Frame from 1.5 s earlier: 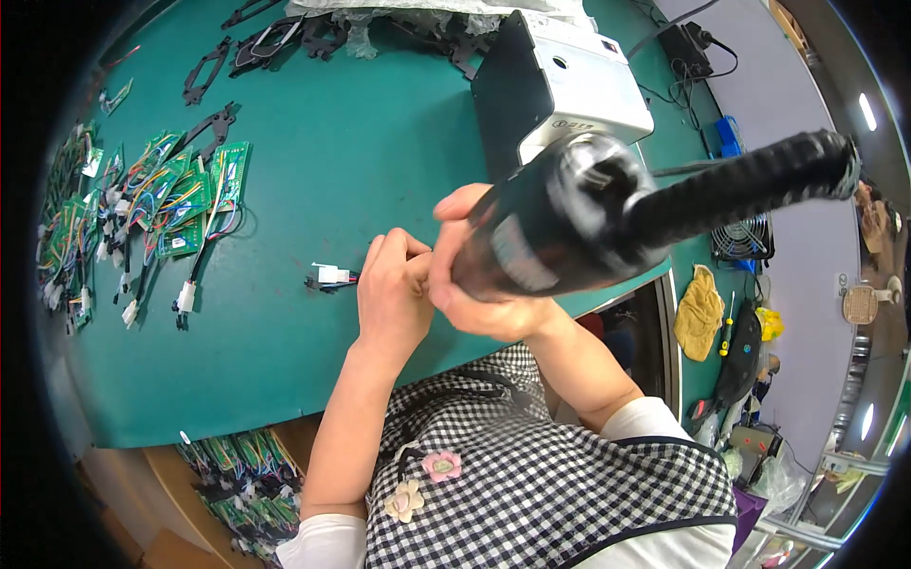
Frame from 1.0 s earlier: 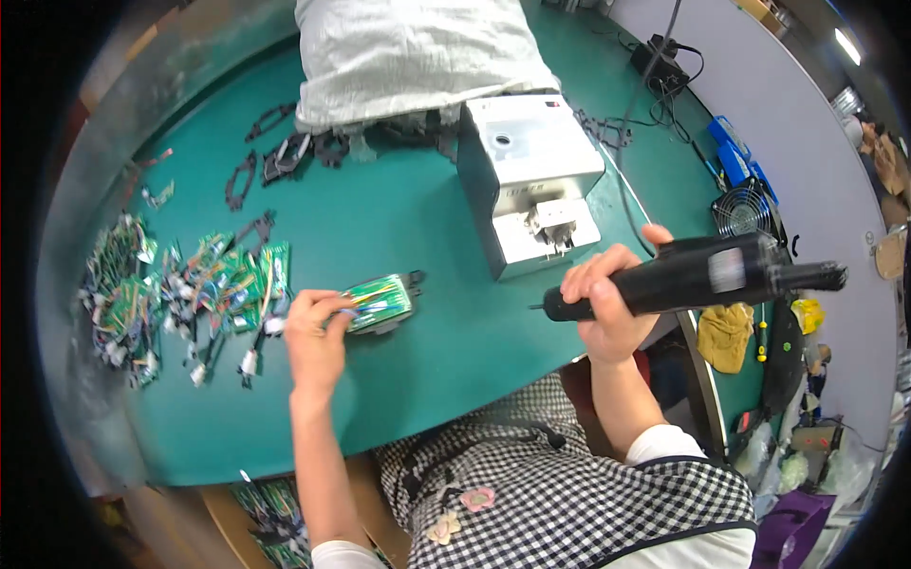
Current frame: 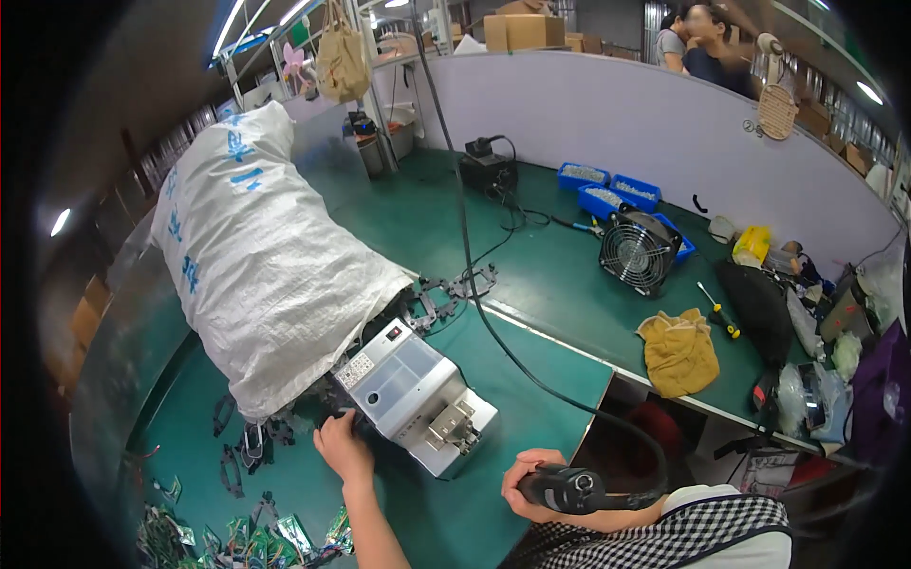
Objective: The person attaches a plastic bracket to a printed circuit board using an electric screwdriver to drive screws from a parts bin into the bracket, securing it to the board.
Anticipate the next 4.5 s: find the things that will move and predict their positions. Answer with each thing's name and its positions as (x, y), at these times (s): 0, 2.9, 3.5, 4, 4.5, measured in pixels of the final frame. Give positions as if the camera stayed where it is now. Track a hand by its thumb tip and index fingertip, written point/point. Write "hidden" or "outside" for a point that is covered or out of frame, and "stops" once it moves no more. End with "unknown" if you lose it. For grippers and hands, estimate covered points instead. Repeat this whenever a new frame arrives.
black electric screwdriver: (559, 488) (558, 536) (561, 527) (553, 538) (551, 537)
black plastic bracket: (339, 413) (418, 525) stops
right hand: (504, 492)/(520, 451) (497, 526)/(520, 492) (501, 523)/(525, 486) (494, 528)/(517, 496) (494, 528)/(514, 495)

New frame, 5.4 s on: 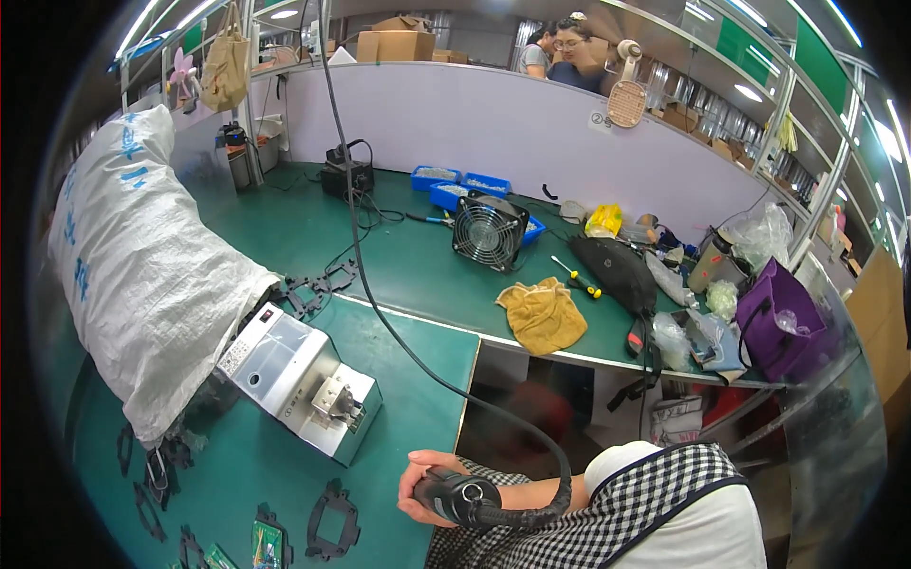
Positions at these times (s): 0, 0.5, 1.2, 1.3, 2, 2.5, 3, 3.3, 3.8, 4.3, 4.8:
black electric screwdriver: (455, 498) (458, 498) (462, 511) (460, 511) (462, 503) (466, 506) (467, 503) (465, 504) (468, 499) (475, 488) (494, 462)
right hand: (401, 505)/(414, 453) (402, 507)/(413, 456) (402, 511)/(412, 466) (401, 510)/(410, 465) (404, 505)/(414, 461) (406, 511)/(416, 463) (408, 510)/(417, 461) (406, 510)/(415, 462) (408, 507)/(419, 458) (416, 495)/(408, 478) (433, 487)/(451, 428)

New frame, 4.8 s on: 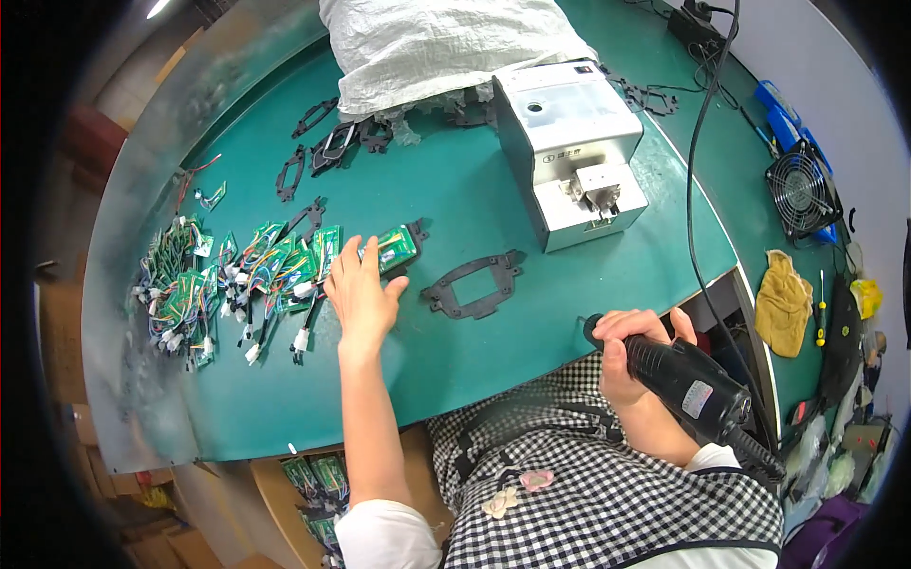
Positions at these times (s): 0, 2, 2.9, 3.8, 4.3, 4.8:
black electric screwdriver: (676, 377) (675, 281) (724, 133) (703, 228) (727, 253) (769, 278)
green circuit board with black bracket: (391, 248) (442, 224) (442, 224) (442, 235) (444, 233) (469, 200)
green circuit board with wires: (326, 249) (327, 248) (327, 309) hidden hidden (348, 288)
left hand: (397, 279)/(370, 245) (341, 266)/(322, 262) (302, 345)/(305, 328) (443, 266)/(416, 224) (441, 256)/(428, 220) (469, 223)/(466, 193)
right hand: (607, 342)/(680, 311) (609, 286)/(685, 227) (619, 175)/(642, 131) (656, 254)/(681, 208) (676, 272)/(696, 248) (726, 279)/(764, 229)

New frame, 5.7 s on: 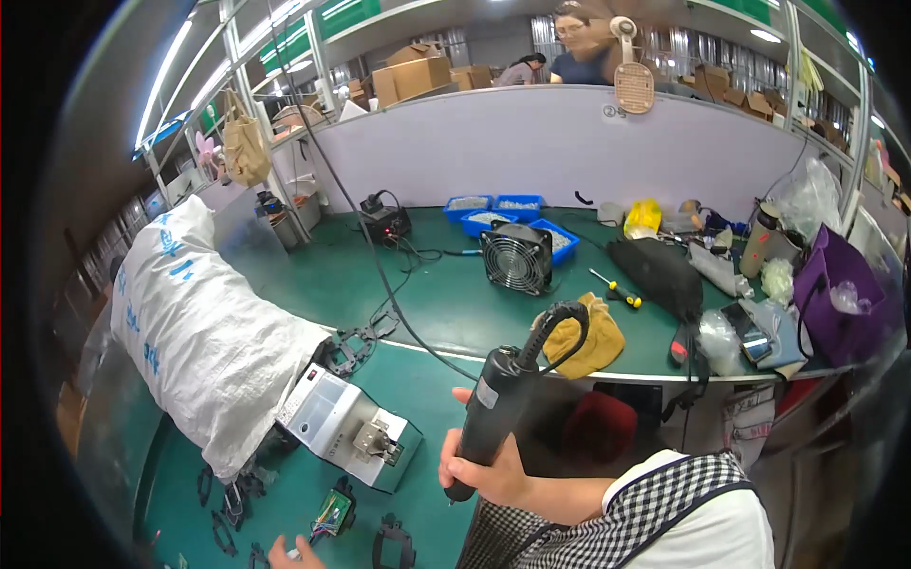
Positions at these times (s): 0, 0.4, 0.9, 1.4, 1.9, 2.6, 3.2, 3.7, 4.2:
black electric screwdriver: (488, 415) (499, 432) (456, 431) (364, 460) (352, 457) (351, 473) (359, 371) (398, 443) (410, 426)
black plastic bracket: (391, 548) (391, 548) (391, 548) (414, 553) (417, 552) (423, 556) (417, 512) (427, 524) (420, 508)
green circuit board with wires: hidden hidden (377, 554) (405, 551) (409, 548) (414, 550) (415, 529) stops
left hand: (312, 544)/(287, 540) outside outside/(352, 558) outside/(380, 558) (419, 568)/(382, 555) (420, 567)/(386, 551) (426, 551)/(391, 535) (425, 549)/(392, 533) (430, 545)/(396, 530)
right hand: (450, 465)/(458, 390) (459, 482)/(463, 406) (428, 464)/(437, 384) (345, 510)/(341, 436) (340, 511)/(331, 438) (353, 533)/(321, 486) (353, 433)/(343, 365) (385, 501)/(368, 432) (389, 474)/(376, 410)

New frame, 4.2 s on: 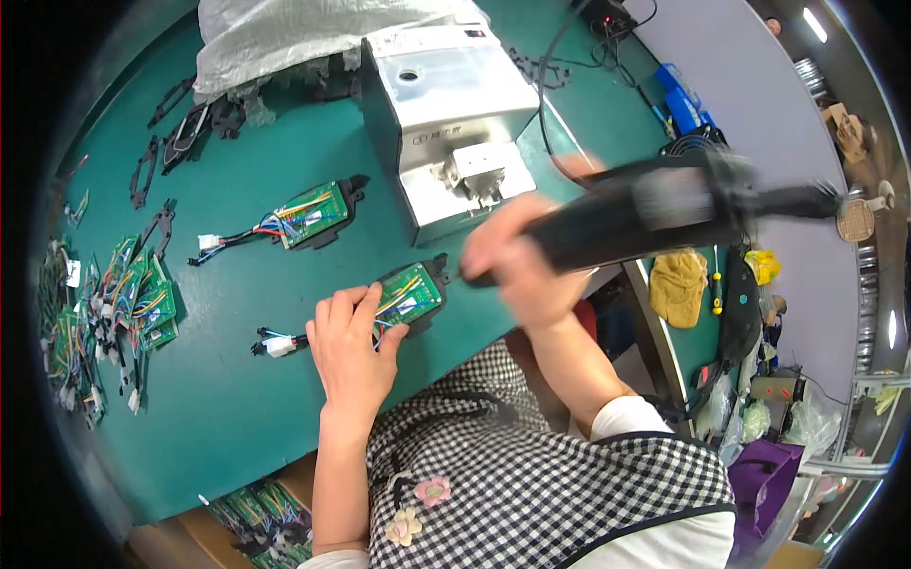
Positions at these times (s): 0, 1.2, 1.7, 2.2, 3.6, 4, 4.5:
black electric screwdriver: (619, 216) (433, 185) (286, 255) (494, 251) (515, 276) (602, 242) (644, 165)
black plastic bracket: (430, 282) hidden (450, 272) hidden (411, 303) (427, 261) (422, 273)
green circuit board with wires: (404, 296) (401, 324) (423, 277) (390, 292) (385, 283) (389, 277) (387, 289)
left hand: (396, 333)/(378, 288) (407, 335)/(391, 312) (388, 322)/(364, 292) (381, 336)/(368, 297) (361, 315)/(363, 297) (362, 312)/(361, 288) (365, 322)/(360, 300)
right hand: (514, 240)/(574, 146) (353, 277)/(362, 213) (311, 305)/(288, 216) (448, 285)/(503, 220) (459, 296)/(522, 243) (530, 271)/(579, 206) (530, 159)/(627, 89)

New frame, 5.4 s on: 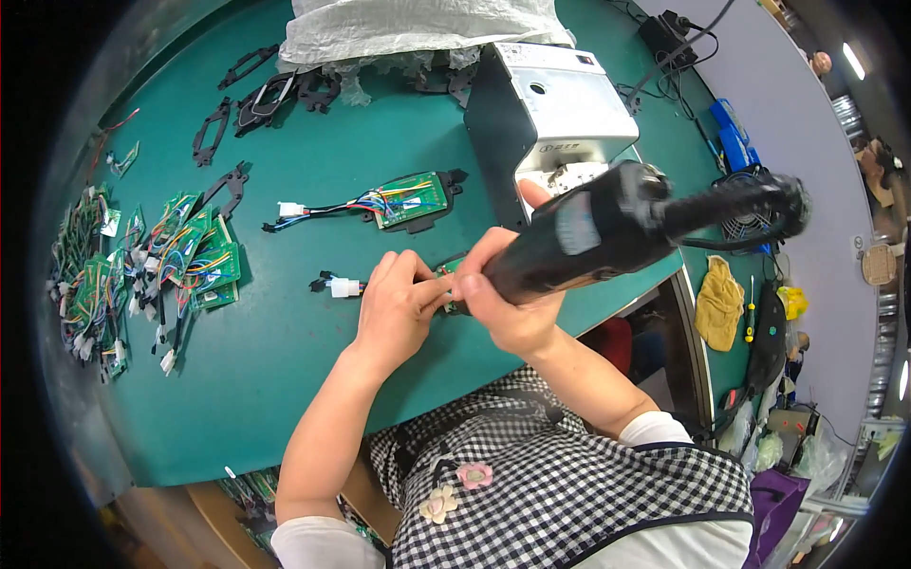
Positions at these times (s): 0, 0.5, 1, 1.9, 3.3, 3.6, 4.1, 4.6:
black electric screwdriver: (569, 242) (517, 275) (567, 285) (609, 295) (633, 304) (626, 304) stops
green circuit board with wires: (450, 284) (426, 243) (400, 197) (414, 188) stops
left hand: (439, 297)/(446, 285) (436, 300)/(447, 288) (363, 220)/(364, 208) (233, 489)/outside (313, 515)/outside (323, 525)/outside (331, 540)/outside (346, 547)/outside
right hand: (464, 277)/(534, 177) (449, 322)/(463, 231) (525, 297)/(564, 254) (559, 293)/(613, 252) (572, 296)/(635, 261) (568, 298)/(628, 262) stops

